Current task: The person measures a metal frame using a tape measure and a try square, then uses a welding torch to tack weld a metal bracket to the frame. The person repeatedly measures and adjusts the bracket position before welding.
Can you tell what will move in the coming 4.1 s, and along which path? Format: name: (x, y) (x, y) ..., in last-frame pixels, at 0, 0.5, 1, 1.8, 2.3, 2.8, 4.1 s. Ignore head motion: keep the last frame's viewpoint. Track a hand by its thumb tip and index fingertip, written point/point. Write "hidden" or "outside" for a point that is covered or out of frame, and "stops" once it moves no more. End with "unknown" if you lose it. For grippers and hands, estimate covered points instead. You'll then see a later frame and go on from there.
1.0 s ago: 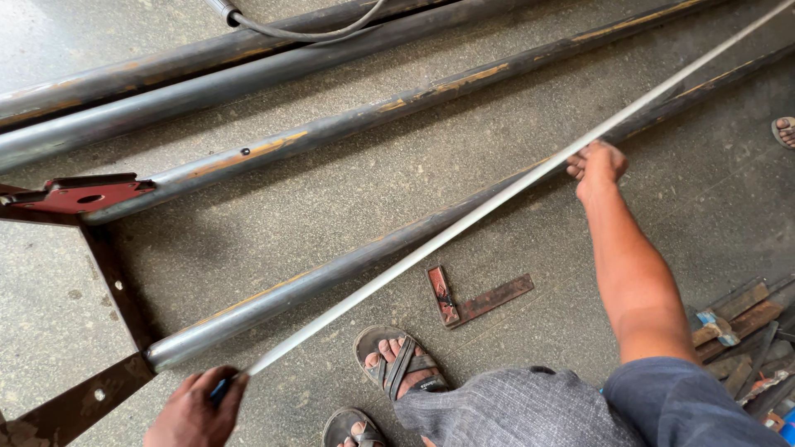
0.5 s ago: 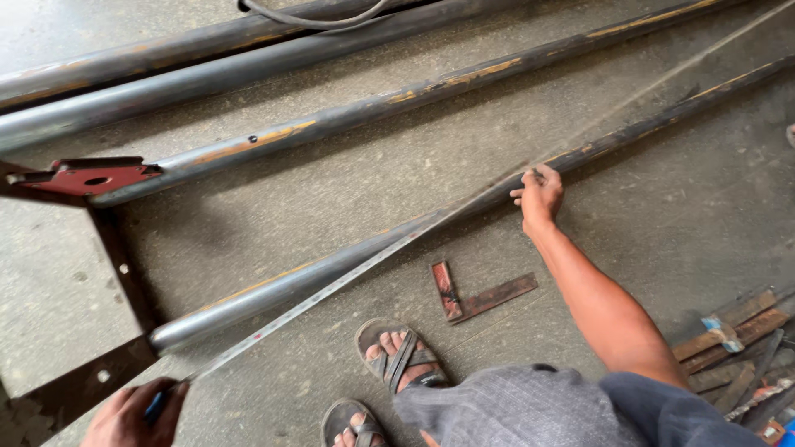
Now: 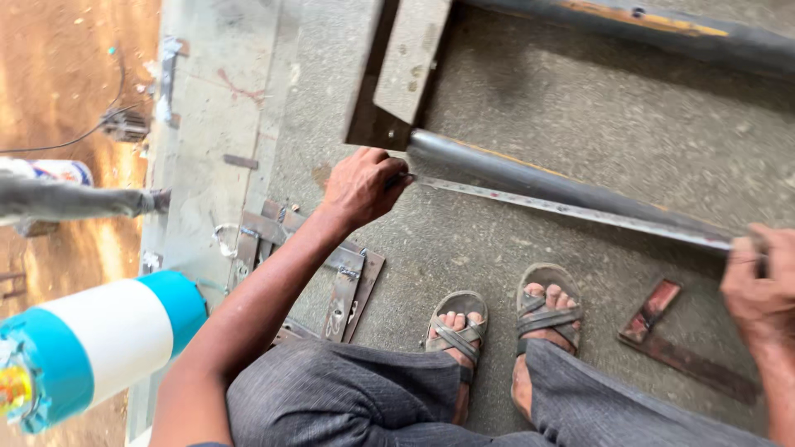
blue tape measure with white blade: (400, 178) (405, 192) (460, 156) (419, 91) (396, 126) stops
left hand: (414, 182)/(402, 173) (429, 213)/(407, 185) (375, 180)/(377, 167) (435, 114)/(431, 95) (401, 133)/(397, 125) (404, 127)/(394, 121) (411, 124)/(397, 119)
right hand: (726, 250)/(737, 239) (499, 235)/(501, 194) (470, 167)/(477, 154) (449, 132)/(462, 91) (543, 231)/(546, 211) (526, 275)/(527, 254) (521, 284)/(523, 266)

